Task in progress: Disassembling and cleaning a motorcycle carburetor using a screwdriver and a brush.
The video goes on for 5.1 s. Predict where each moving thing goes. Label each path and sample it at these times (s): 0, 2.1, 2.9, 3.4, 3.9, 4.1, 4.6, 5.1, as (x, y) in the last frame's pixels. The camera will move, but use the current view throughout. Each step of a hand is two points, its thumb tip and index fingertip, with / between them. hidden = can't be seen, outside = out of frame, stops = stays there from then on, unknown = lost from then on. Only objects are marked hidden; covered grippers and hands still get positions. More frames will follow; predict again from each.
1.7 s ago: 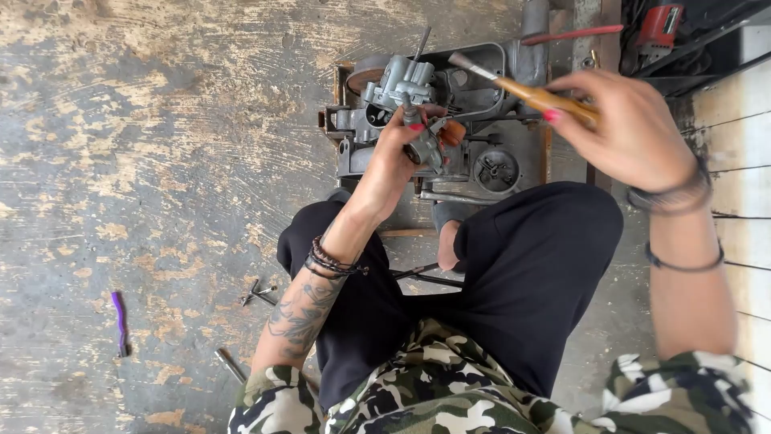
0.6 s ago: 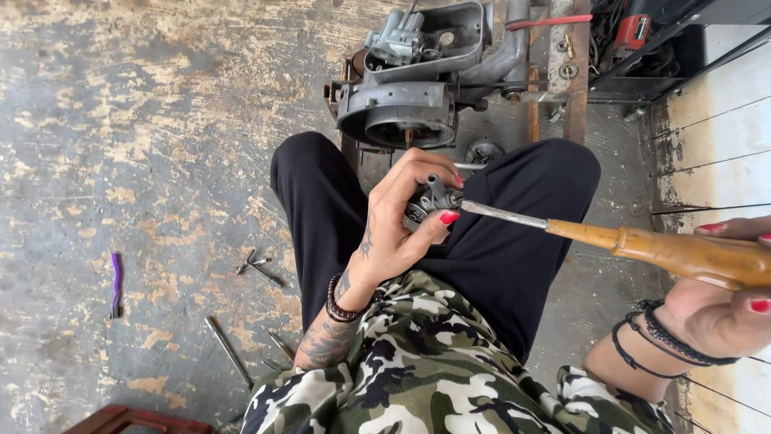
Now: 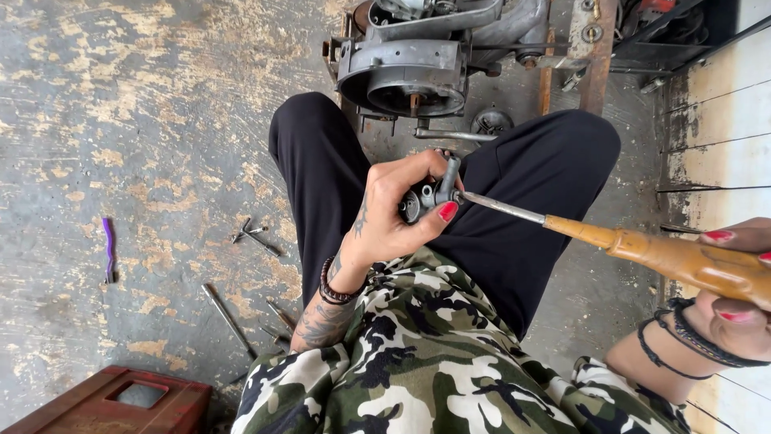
flathead screwdriver with yellow-brown handle: (617, 242) hidden hidden (602, 227) (597, 224) (599, 223) (590, 235) (589, 236)
grey carburetor cover with orange float: (422, 201) (436, 192) (427, 185) (425, 185) (422, 186) (426, 187) (422, 184) (421, 182)
grey metal fuel inlet fitting: (451, 180) (466, 179) (458, 170) (452, 168) (452, 168) (454, 173) (451, 170) (449, 166)
left hand: (448, 201)/(447, 194) (466, 180)/(460, 186) (459, 179)/(448, 178) (448, 171)/(437, 183) (450, 176)/(439, 181) (455, 183)/(443, 177) (448, 177)/(440, 181) (448, 173)/(434, 185)

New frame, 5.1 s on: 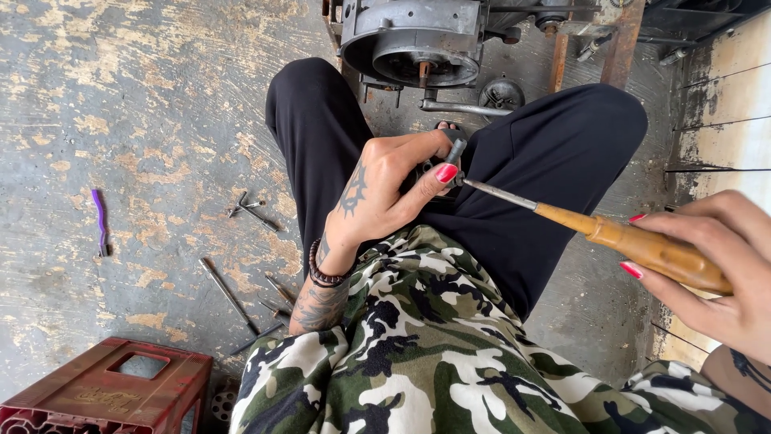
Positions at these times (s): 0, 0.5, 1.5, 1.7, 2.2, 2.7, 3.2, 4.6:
flathead screwdriver with yellow-brown handle: (598, 229) (601, 228) (600, 227) (598, 227) (617, 196) (515, 135) (503, 136) (469, 132)
grey carburetor cover with orange float: (424, 172) (423, 173) (419, 179) (419, 178) (406, 178) (434, 175) (405, 149) (408, 156)
grey metal fuel inlet fitting: (455, 156) (455, 156) (450, 159) (449, 161) (428, 151) (446, 158) (376, 117) (365, 133)
left hand: (454, 165)/(437, 175) (456, 168)/(440, 169) (454, 174)/(431, 176) (455, 175)/(431, 177) (427, 157)/(424, 169) (446, 167)/(446, 157) (374, 130)/(405, 116) (398, 164)/(404, 129)
right hand: (646, 268)/(640, 217) (646, 276)/(655, 218) (627, 278)/(648, 212) (648, 258)/(638, 207) (642, 238)/(672, 191) (463, 192)/(476, 184) (454, 185)/(469, 162) (414, 187)/(450, 143)

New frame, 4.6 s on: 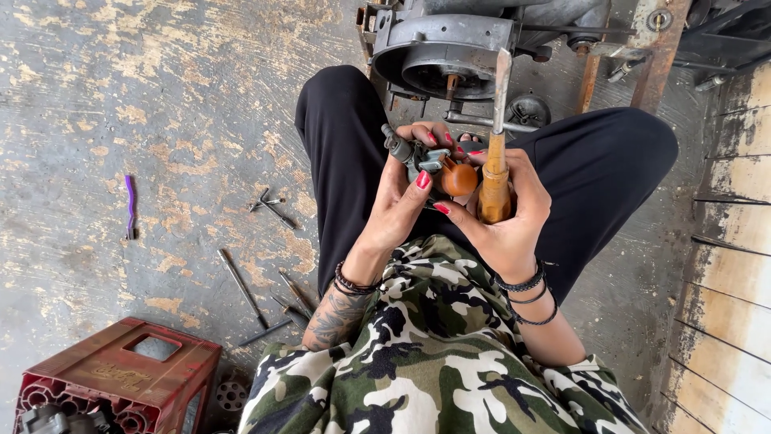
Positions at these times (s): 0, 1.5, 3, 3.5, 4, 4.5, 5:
flathead screwdriver with yellow-brown handle: (496, 147) (456, 142) (605, 190) (617, 118) (612, 134) (585, 112) (541, 113)
grey carburetor cover with orange float: (434, 166) (368, 171) (473, 207) (495, 235) (487, 238) (488, 239) (492, 220)
grey metal fuel inlet fitting: (394, 141) (308, 164) (432, 170) (472, 191) (467, 193) (486, 196) (487, 184)
left hand: (424, 173)/(432, 140) (365, 203)/(352, 145) (464, 215)/(466, 147) (488, 240)/(491, 174) (483, 244)/(490, 189) (501, 252)/(480, 198) (498, 228)/(477, 194)
right hand: (438, 197)/(477, 157) (390, 208)/(429, 150) (561, 233)/(547, 184) (501, 196)/(541, 147) (508, 216)/(532, 162) (487, 217)/(528, 137) (488, 189)/(525, 139)

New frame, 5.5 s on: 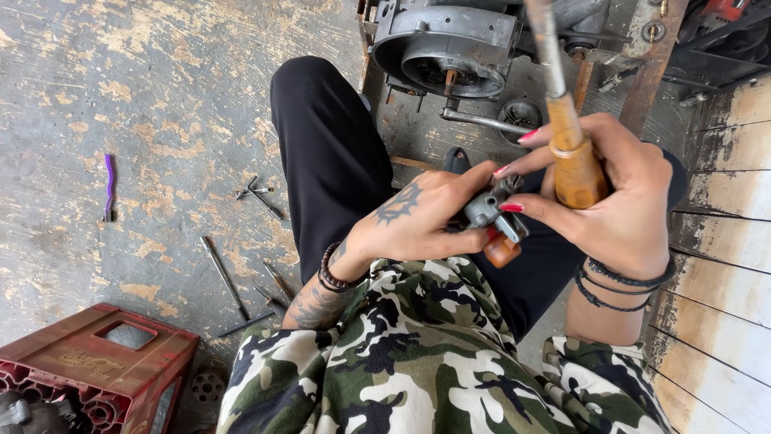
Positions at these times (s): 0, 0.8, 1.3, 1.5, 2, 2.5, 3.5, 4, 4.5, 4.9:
flathead screwdriver with yellow-brown handle: (564, 121) (602, 90) (597, 97) (594, 88) (597, 95) (578, 143) (534, 121) (534, 124) (535, 192) (534, 191)
grey carburetor cover with orange float: (492, 219) (476, 210) (474, 198) (474, 199) (474, 198) (469, 213) (473, 208) (469, 197) (466, 205) (465, 197)
grey metal fuel inlet fitting: (507, 186) (522, 196) (511, 173) (513, 172) (512, 173) (512, 192) (509, 178) (506, 176) (507, 202) (505, 205)
left hand: (489, 235)/(491, 191) (487, 198)/(515, 178) (482, 192)/(503, 161) (481, 191)/(501, 160) (481, 194)/(502, 160) (475, 194)/(489, 190) (485, 197)/(488, 183) (480, 193)/(483, 174) (478, 186)/(487, 189) (489, 188)/(497, 184)
right hand: (496, 202)/(535, 145) (527, 188)/(548, 129) (517, 178)/(551, 130) (524, 166)/(552, 126) (523, 169)/(553, 132) (511, 207)/(545, 166) (508, 191)/(531, 164) (499, 192)/(519, 163) (508, 202)/(517, 192) (516, 202)/(519, 186)

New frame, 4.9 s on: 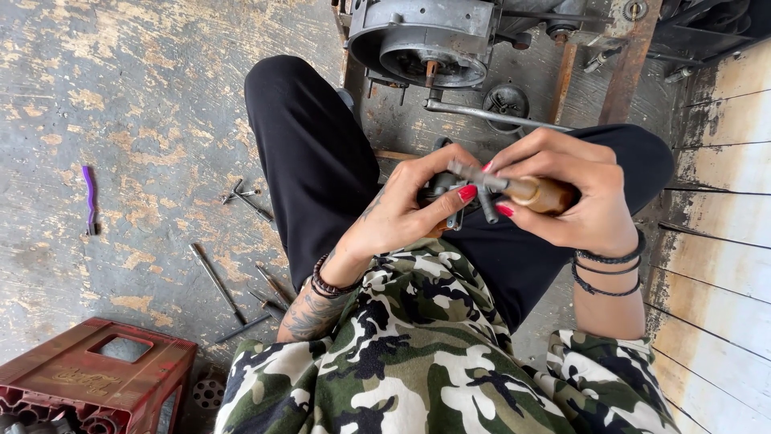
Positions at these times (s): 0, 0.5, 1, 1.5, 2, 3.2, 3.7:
flathead screwdriver with yellow-brown handle: (516, 188) (520, 145) (505, 180) (503, 145) (513, 150) (523, 114) (670, 124)
grey carburetor cover with orange float: (446, 198) (450, 183) (453, 187) (454, 186) (454, 185) (463, 186) (438, 171)
grey metal fuel inlet fitting: (487, 204) (485, 179) (487, 187) (487, 177) (493, 180) (493, 178) (572, 165)
left hand: (470, 188)/(477, 182) (476, 187)/(473, 170) (477, 192)/(471, 176) (476, 188)/(469, 171) (478, 189)/(472, 170) (479, 179)/(477, 161) (459, 169)/(460, 158)
right hand: (497, 200)/(500, 183) (490, 185)/(496, 170) (485, 195)/(492, 180) (493, 179)/(504, 176) (484, 193)/(493, 171) (493, 189)/(494, 168) (587, 169)/(588, 156)

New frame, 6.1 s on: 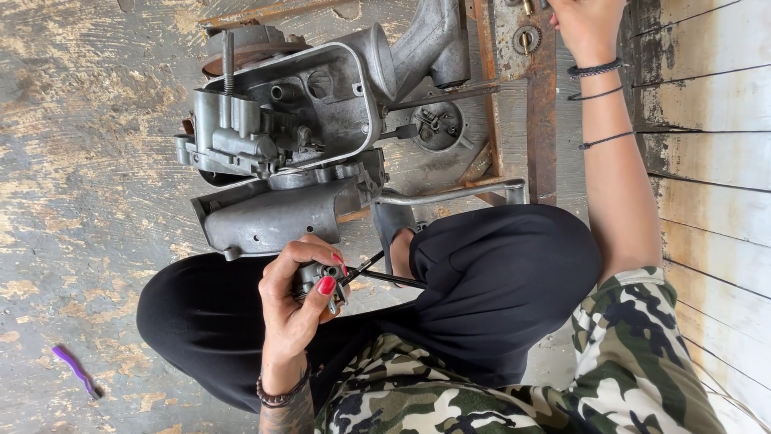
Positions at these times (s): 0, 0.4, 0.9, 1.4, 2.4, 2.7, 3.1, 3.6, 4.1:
flathead screwdriver with yellow-brown handle: hidden (610, 19) (658, 194) outside outside outside (450, 424) outside outside
grey carburetor cover with orange float: (320, 285) (319, 294) outside outside outside outside outside outside outside
left hand: (328, 275)/(335, 268) (319, 290)/(324, 262) outside/(308, 394) outside outside outside outside outside outside/(358, 430)
right hand: outside outside (621, 183)/(629, 167) outside outside outside outside outside outside

